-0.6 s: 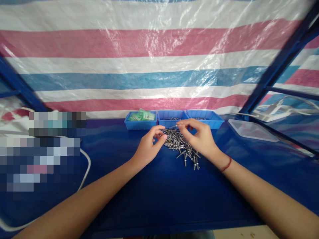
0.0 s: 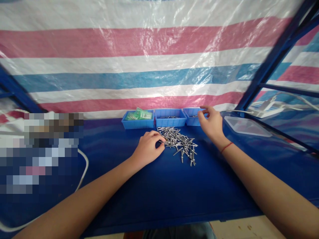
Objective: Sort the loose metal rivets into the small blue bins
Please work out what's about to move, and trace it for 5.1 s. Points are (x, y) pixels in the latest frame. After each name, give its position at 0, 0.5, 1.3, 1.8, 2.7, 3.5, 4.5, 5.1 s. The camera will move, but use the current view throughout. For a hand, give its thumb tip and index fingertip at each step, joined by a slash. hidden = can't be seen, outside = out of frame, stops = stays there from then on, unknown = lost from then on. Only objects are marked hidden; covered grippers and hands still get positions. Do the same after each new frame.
silver metal rivet: hidden hidden (169, 132) (164, 134) (164, 134) (192, 108) hidden hidden
left hand: (162, 144)/(165, 143) (162, 143)/(164, 142) (161, 144)/(162, 144) (161, 135)/(162, 138) (163, 136)/(165, 136) (160, 135)/(162, 130) (163, 137)/(165, 135) (162, 135)/(162, 136)
right hand: (200, 112)/(198, 107) (176, 127)/(174, 130) (173, 133)/(170, 137) (169, 136)/(166, 136) (166, 133)/(166, 133) (191, 114)/(190, 117) (166, 139)/(165, 142) (165, 138)/(164, 143)

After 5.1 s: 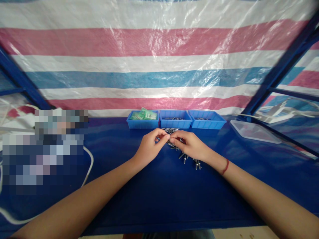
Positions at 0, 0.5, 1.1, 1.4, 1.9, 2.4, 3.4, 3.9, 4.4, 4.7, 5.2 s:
silver metal rivet: (169, 137) (171, 135) (205, 110) hidden hidden hidden hidden hidden hidden hidden hidden
silver metal rivet: hidden hidden hidden hidden hidden hidden (174, 135) (171, 136) (170, 136) (170, 136) (167, 137)
left hand: (168, 136)/(168, 137) (168, 136)/(168, 136) (168, 140)/(170, 132) (165, 141)/(167, 136) (161, 138)/(161, 140) (163, 140)/(163, 141) (168, 144)/(168, 146) (165, 136)/(166, 138) (165, 136)/(167, 138) (168, 140)/(169, 139) (168, 138)/(168, 138)
right hand: (171, 140)/(170, 144) (174, 136)/(174, 138) (206, 111)/(205, 113) (211, 115)/(214, 112) (188, 125)/(186, 123) (178, 135)/(176, 137) (177, 136)/(174, 138) (174, 137)/(172, 137) stops

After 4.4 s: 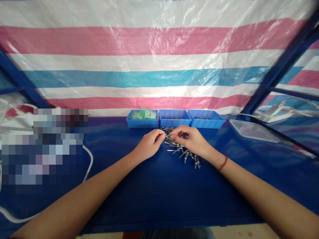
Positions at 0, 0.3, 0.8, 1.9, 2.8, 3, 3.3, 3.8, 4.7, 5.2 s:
silver metal rivet: hidden hidden hidden (178, 129) (169, 134) (170, 134) (169, 134) (165, 134) hidden hidden
left hand: (164, 135)/(167, 137) (167, 139)/(168, 138) (167, 137)/(167, 137) (164, 136)/(165, 137) (168, 138)/(169, 136) (167, 137)/(168, 136) (167, 136)/(169, 136) (167, 136)/(167, 135) (170, 149)/(170, 152) (165, 135)/(166, 137)
right hand: (172, 136)/(170, 136) (172, 136)/(170, 136) (173, 135)/(170, 136) (180, 130)/(178, 129) (171, 134)/(171, 134) (171, 136)/(170, 133) (170, 136)/(170, 134) (172, 135)/(169, 136) (198, 117)/(196, 120) (172, 137)/(171, 136)

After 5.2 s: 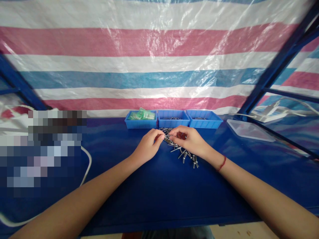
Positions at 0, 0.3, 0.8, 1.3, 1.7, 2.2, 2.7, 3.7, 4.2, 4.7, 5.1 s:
silver metal rivet: (168, 135) (167, 136) (167, 136) (166, 135) (195, 113) hidden hidden hidden hidden hidden hidden
silver metal rivet: hidden hidden hidden hidden hidden hidden (167, 139) (167, 135) (173, 130) (205, 112) hidden
left hand: (163, 136)/(165, 138) (164, 136)/(164, 137) (167, 137)/(168, 137) (167, 137)/(165, 138) (175, 149)/(174, 146) (171, 149)/(171, 151) (163, 136)/(164, 139) (165, 135)/(165, 136) (164, 134)/(165, 135) (169, 144)/(173, 139) (170, 146)/(170, 147)
right hand: (170, 138)/(169, 136) (169, 137)/(169, 137) (171, 136)/(168, 137) (170, 138)/(167, 140) (191, 117)/(190, 120) (190, 118)/(188, 125) (170, 140)/(169, 144) (169, 138)/(167, 141) (171, 132)/(170, 132) (205, 112)/(205, 114) (193, 117)/(191, 116)

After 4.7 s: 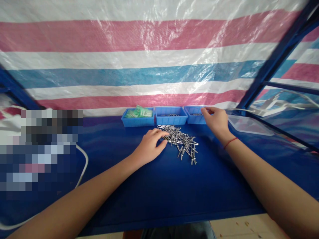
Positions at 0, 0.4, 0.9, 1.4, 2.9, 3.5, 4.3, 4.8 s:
silver metal rivet: hidden hidden (167, 139) (166, 133) (198, 105) hidden hidden hidden
left hand: (166, 141)/(170, 136) (168, 143)/(168, 145) (162, 137)/(163, 140) (164, 136)/(165, 135) (176, 152)/(174, 147) (166, 139)/(169, 136) (167, 136)/(167, 135) (165, 135)/(164, 135)
right hand: (203, 108)/(202, 110) (190, 114)/(189, 113) (171, 139)/(168, 139) (169, 133)/(168, 136) (203, 107)/(200, 107) (186, 120)/(183, 120) (167, 133)/(166, 133) (167, 136)/(165, 137)

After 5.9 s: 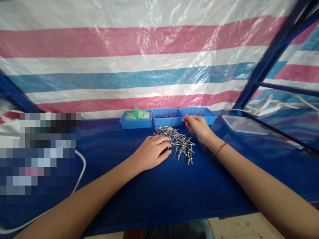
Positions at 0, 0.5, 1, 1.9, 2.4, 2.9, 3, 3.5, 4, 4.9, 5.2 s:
silver metal rivet: hidden hidden hidden (163, 132) (162, 132) (159, 134) (159, 134) (191, 115) hidden hidden hidden
left hand: (170, 151)/(173, 149) (170, 152)/(171, 147) (164, 143)/(163, 145) (158, 134)/(159, 136) (161, 137)/(162, 132) (160, 135)/(161, 135) (161, 135)/(161, 136) (163, 138)/(165, 134) (151, 137)/(155, 136) (157, 138)/(162, 137) (161, 135)/(162, 128)
right hand: (184, 115)/(183, 121) (172, 125)/(172, 132) (170, 128)/(172, 136) (164, 133)/(164, 132) (165, 132)/(164, 133) (164, 134)/(163, 136) (163, 136)/(162, 138) (191, 112)/(193, 116) (192, 113)/(190, 117) (162, 141)/(157, 138) (162, 137)/(158, 138)

